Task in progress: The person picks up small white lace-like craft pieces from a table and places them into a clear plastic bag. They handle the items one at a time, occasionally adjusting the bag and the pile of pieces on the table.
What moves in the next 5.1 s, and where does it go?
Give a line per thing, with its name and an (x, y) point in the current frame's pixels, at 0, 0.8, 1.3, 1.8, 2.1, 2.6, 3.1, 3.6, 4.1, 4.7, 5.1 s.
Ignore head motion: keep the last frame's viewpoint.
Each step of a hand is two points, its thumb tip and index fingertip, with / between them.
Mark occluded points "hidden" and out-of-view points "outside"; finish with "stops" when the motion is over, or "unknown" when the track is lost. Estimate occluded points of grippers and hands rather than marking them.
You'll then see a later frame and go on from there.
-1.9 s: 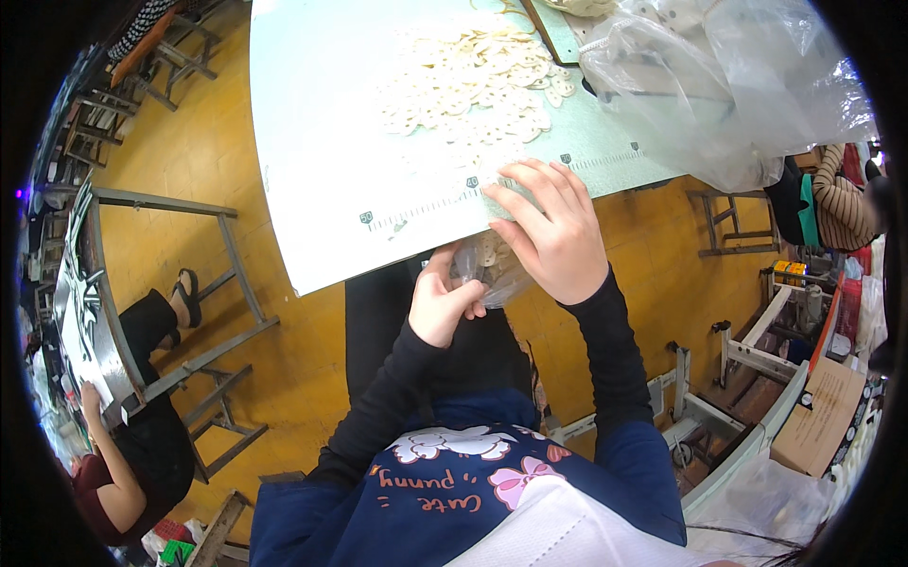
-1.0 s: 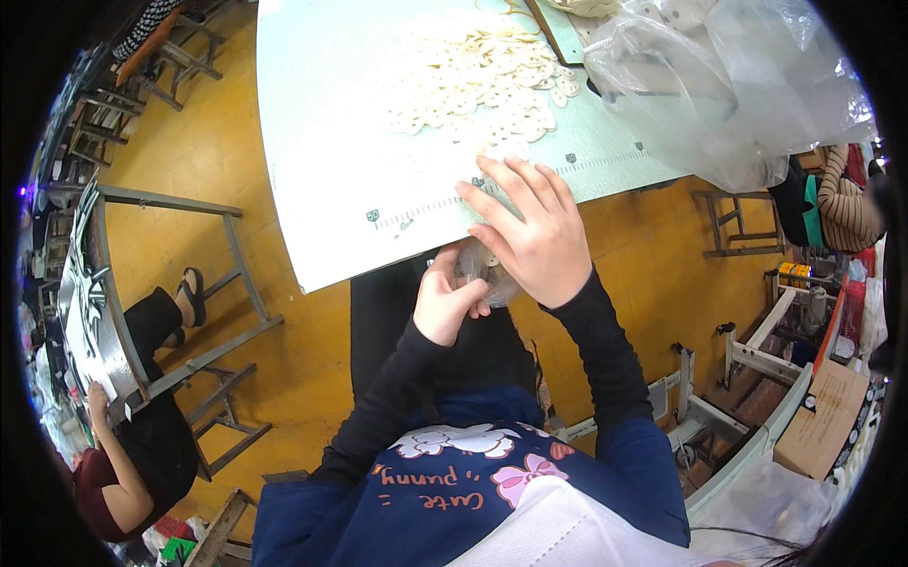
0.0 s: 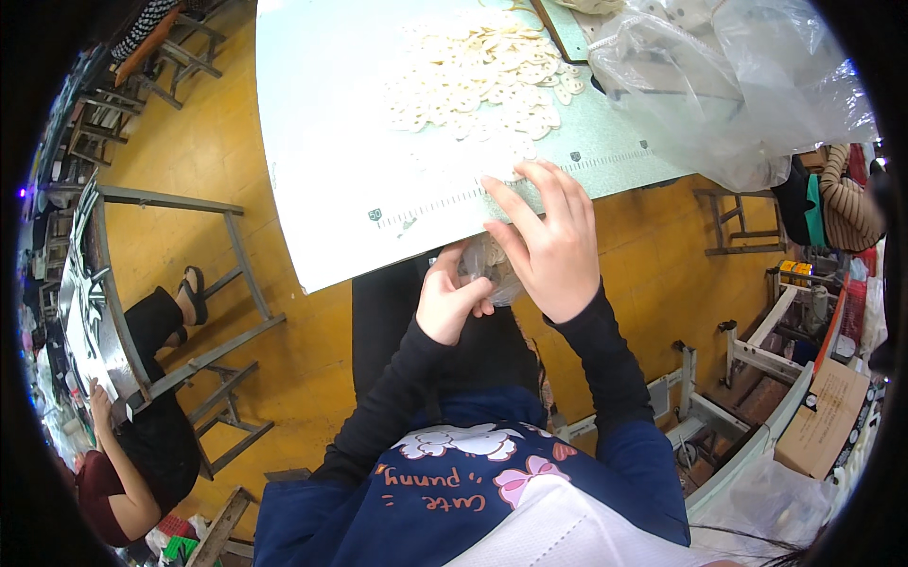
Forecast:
right hand: (493, 223)/(494, 183) (513, 284)/(511, 252) (509, 233)/(509, 187) (531, 205)/(531, 166) (521, 204)/(520, 165) (520, 252)/(516, 218) (421, 229)/(408, 183) (512, 298)/(500, 257) (499, 201)/(494, 161) (501, 248)/(490, 210) (500, 257)/(486, 224)

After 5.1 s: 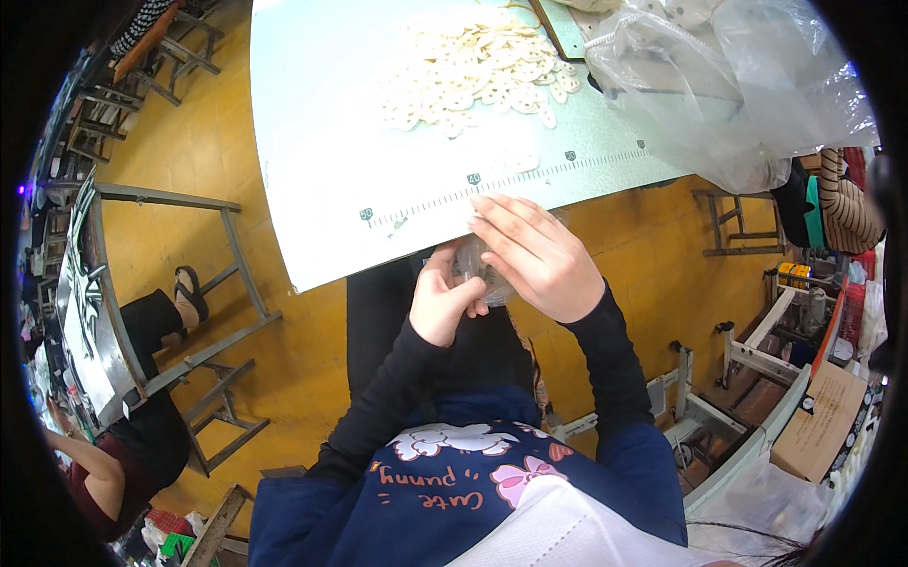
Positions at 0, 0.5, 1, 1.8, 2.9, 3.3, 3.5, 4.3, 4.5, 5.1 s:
small clear plastic bag: (482, 266) (504, 259) (507, 257) (492, 266) (502, 260) (493, 265) (487, 265) (486, 265) (498, 262) (487, 266)
small white craft piece: (525, 162) (525, 162) (537, 182) hidden hidden hidden hidden hidden hidden hidden
small white craft piece: hidden hidden hidden hidden (525, 147) (502, 221) hidden hidden hidden hidden
right hand: (493, 257)/(479, 223) (535, 186)/(544, 154) (538, 186)/(542, 175) (506, 230)/(497, 186) (531, 196)/(524, 159) (528, 245)/(511, 215) (526, 268)/(511, 245) (520, 268)/(508, 236) (519, 212)/(516, 169) (509, 274)/(506, 234)

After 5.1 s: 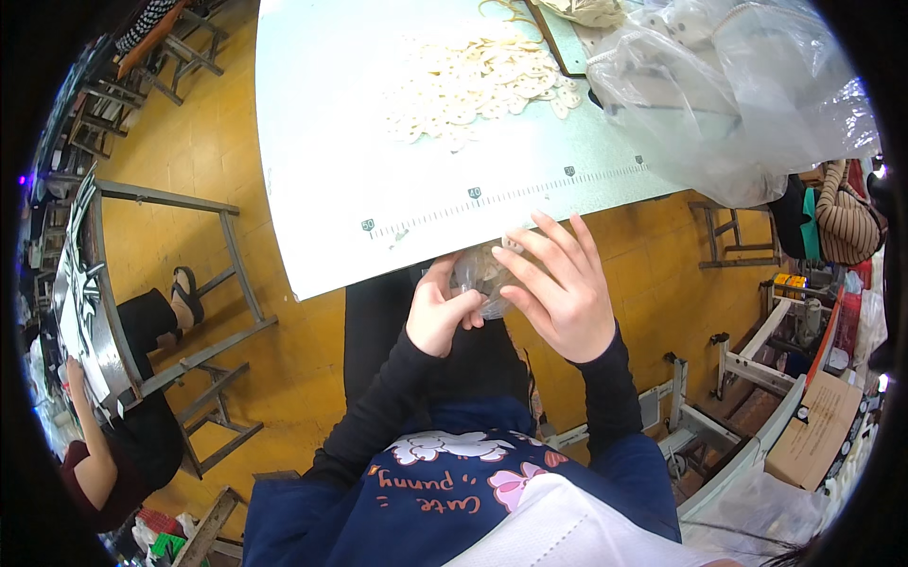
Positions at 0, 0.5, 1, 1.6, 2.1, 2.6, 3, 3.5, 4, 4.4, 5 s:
small clear plastic bag: (485, 278) (490, 276) (496, 276) (500, 273) (494, 277) (501, 275) (499, 275) (489, 279) (500, 275) (498, 274) (508, 269)
small white craft piece: hidden hidden hidden (465, 135) (502, 253) hidden hidden hidden hidden hidden hidden
small white craft piece: hidden hidden hidden hidden hidden (483, 134) (492, 185) hidden hidden hidden hidden
right hand: (507, 286)/(505, 247) (484, 209)/(476, 170) (516, 232)/(509, 200) (496, 179)/(473, 148) (536, 280)/(513, 255) (498, 174)/(487, 143) (519, 208)/(502, 177) (520, 266)/(504, 245) (485, 171)/(469, 147) (513, 212)/(496, 184) (511, 156)/(500, 120)

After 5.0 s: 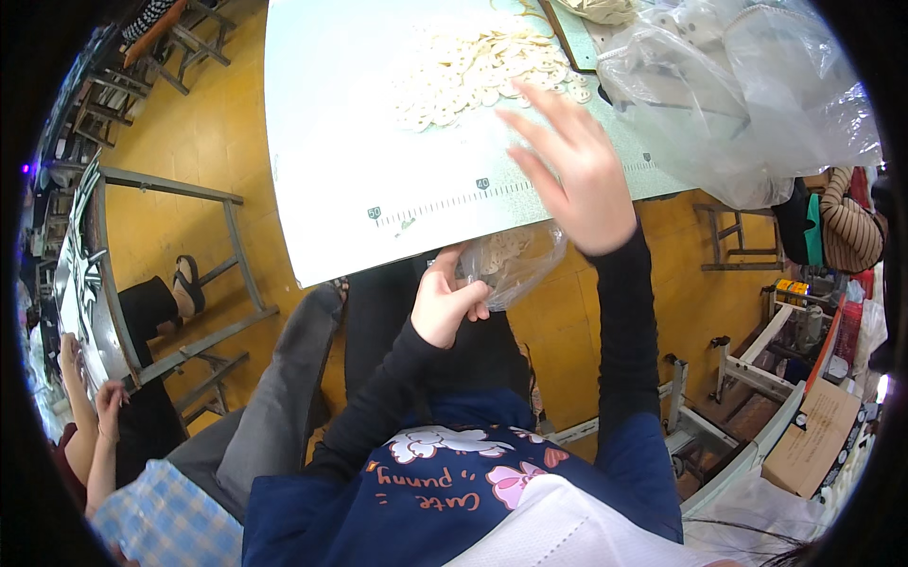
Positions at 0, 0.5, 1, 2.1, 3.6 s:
small white craft piece: hidden (485, 163) (490, 190) hidden hidden
right hand: (519, 148)/(509, 112) (507, 195)/(494, 151) (531, 219)/(526, 184) (534, 251)/(522, 218) (557, 183)/(549, 152)

